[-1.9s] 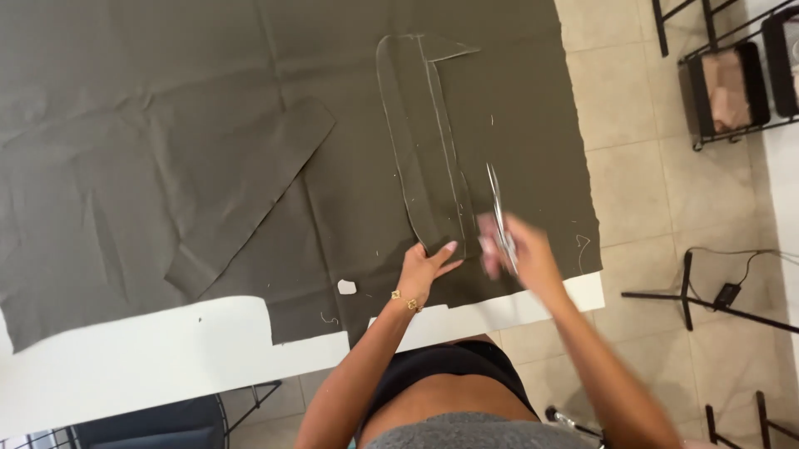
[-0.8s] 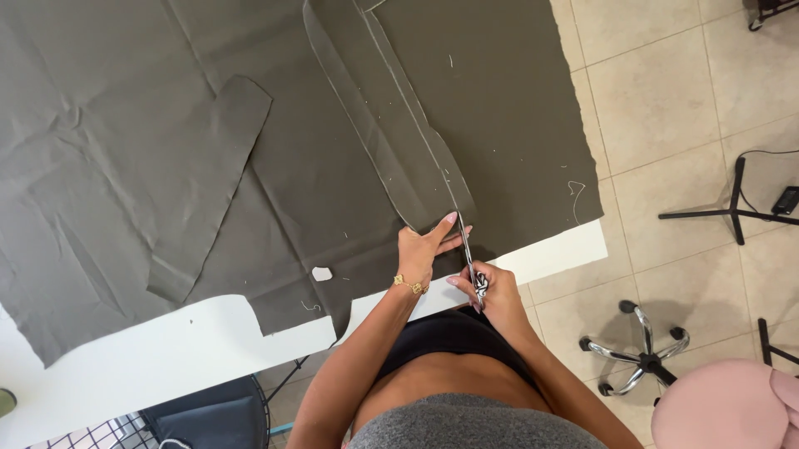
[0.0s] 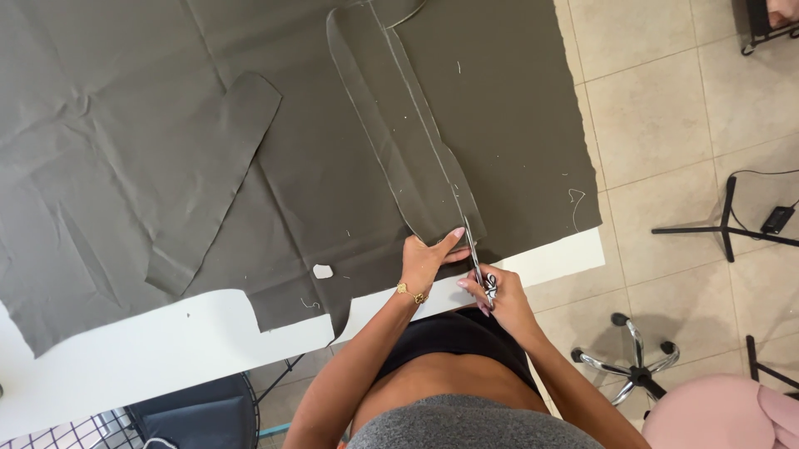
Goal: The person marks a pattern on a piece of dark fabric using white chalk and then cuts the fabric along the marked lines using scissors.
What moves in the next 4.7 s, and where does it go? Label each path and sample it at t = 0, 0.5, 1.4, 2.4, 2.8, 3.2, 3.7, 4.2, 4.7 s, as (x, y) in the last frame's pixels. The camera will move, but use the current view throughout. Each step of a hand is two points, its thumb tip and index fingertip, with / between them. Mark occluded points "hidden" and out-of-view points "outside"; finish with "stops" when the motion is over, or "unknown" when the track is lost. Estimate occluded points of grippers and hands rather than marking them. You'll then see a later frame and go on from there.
metal scissors: (479, 271) (484, 269) (482, 259) (481, 245) (478, 238) (476, 236) stops
chalk-outlined dark fabric piece: (406, 135) (409, 143) (414, 150) (411, 160) (412, 163) (414, 170) (416, 184) (419, 192) (425, 207)
left hand: (458, 236)/(454, 228) (462, 246)/(457, 239) (457, 262)/(451, 257) (465, 279)/(465, 284) (466, 282)/(467, 286) (469, 290)/(469, 289) (473, 303)/(472, 300) (476, 313)/(477, 310) (479, 325)/(480, 322)
right hand: (459, 282)/(469, 291) (466, 279)/(475, 289) (469, 272)/(479, 284) (468, 255)/(478, 269) (463, 251)/(474, 264) (463, 249)/(474, 260) (459, 246)/(471, 257) stops

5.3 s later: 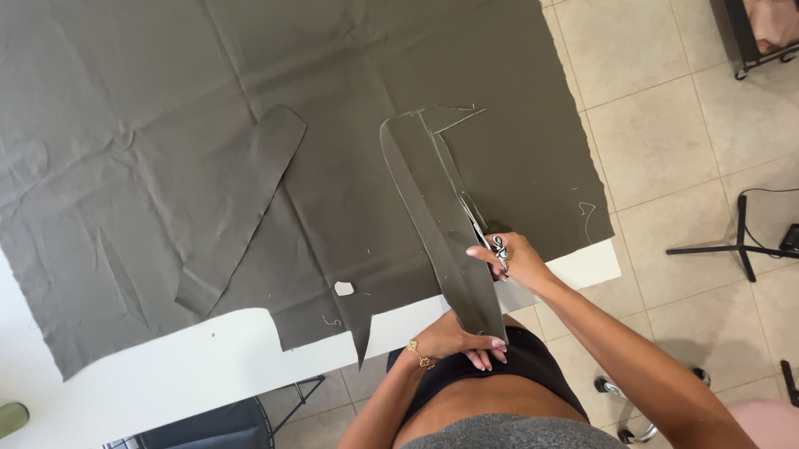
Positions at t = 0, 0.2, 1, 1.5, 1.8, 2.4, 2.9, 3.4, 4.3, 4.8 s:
metal scissors: (484, 238) (482, 233) (472, 221) (470, 217) (467, 210) (462, 197) (454, 183) (448, 171) (438, 155) (432, 144)
chalk-outlined dark fabric piece: (441, 229) (442, 234) (435, 218) (431, 206) (428, 201) stops
left hand: (507, 341)/(501, 352) (508, 348)/(502, 359) (408, 160)/(385, 115) (409, 156)/(392, 121) (412, 156)/(396, 120) (411, 156)/(391, 121) stops
right hand: (466, 250)/(502, 263) (465, 245)/(501, 258) (457, 239)/(471, 252) (456, 234)/(467, 242) (451, 227)/(466, 235) (448, 212)/(460, 221) (440, 198)/(451, 208) (435, 189)/(448, 199) (426, 170)/(440, 183) (417, 158)/(432, 171)

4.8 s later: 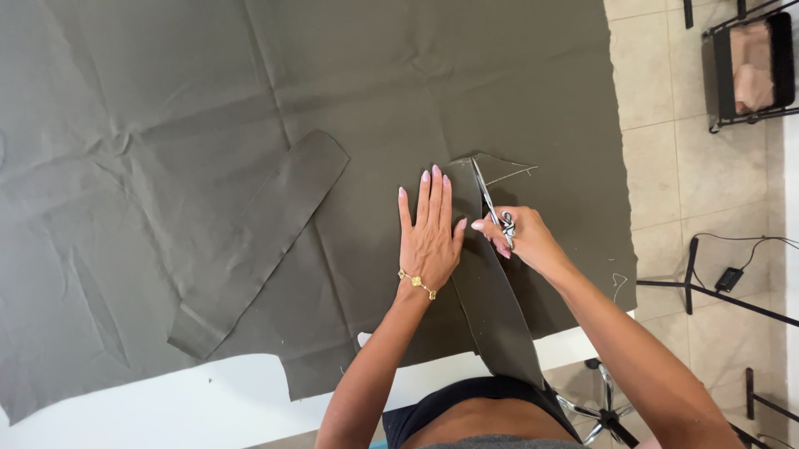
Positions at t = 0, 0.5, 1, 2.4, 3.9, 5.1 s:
metal scissors: (494, 212) (492, 212) (491, 204) (543, 198) (543, 309) (657, 320)
chalk-outlined dark fabric piece: (479, 274) (479, 276) (481, 277) (497, 282) (453, 230) (543, 270)
narrow dark fabric offcut: hidden hidden (504, 176) (513, 118) (540, 98) (540, 98)
left hand: (464, 220)/(448, 179) (464, 221)/(447, 179) (465, 223)/(448, 180) (472, 219)/(447, 182) (382, 163)/(359, 131) (597, 252)/(591, 227)
right hand: (476, 224)/(489, 240) (471, 229)/(488, 243) (471, 221)/(489, 236) (521, 220)/(548, 201) (516, 320)/(540, 323) (628, 347)/(629, 319)

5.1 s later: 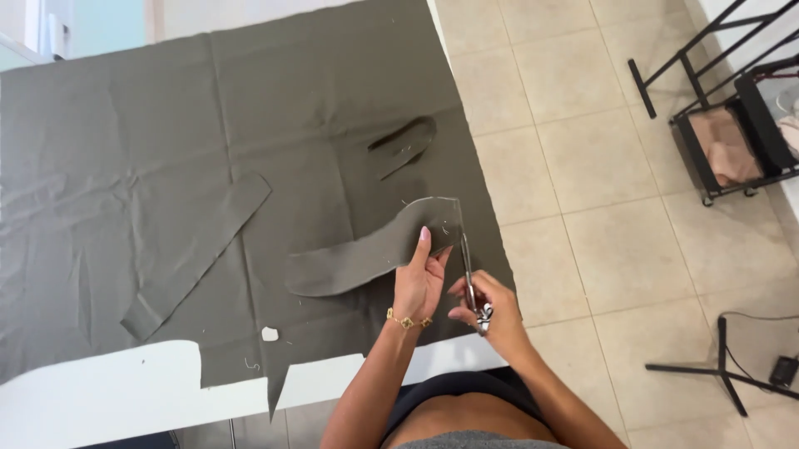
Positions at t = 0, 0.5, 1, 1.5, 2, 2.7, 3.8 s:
metal scissors: (472, 289) (474, 276) (479, 281) (484, 275) stops
chalk-outlined dark fabric piece: (381, 249) (398, 238) (403, 238) (408, 242) (413, 244) (409, 248) (366, 229)
left hand: (423, 235)/(420, 217) (425, 230)/(417, 209) (424, 228)/(427, 210) (432, 235)/(446, 236) (440, 244)/(440, 283) (435, 251)/(437, 285) (374, 258)/(370, 234)
right hand: (444, 312)/(453, 291) (443, 297)/(456, 285) (445, 300)/(474, 304) (450, 296)/(475, 293) (454, 297)/(469, 283) stops

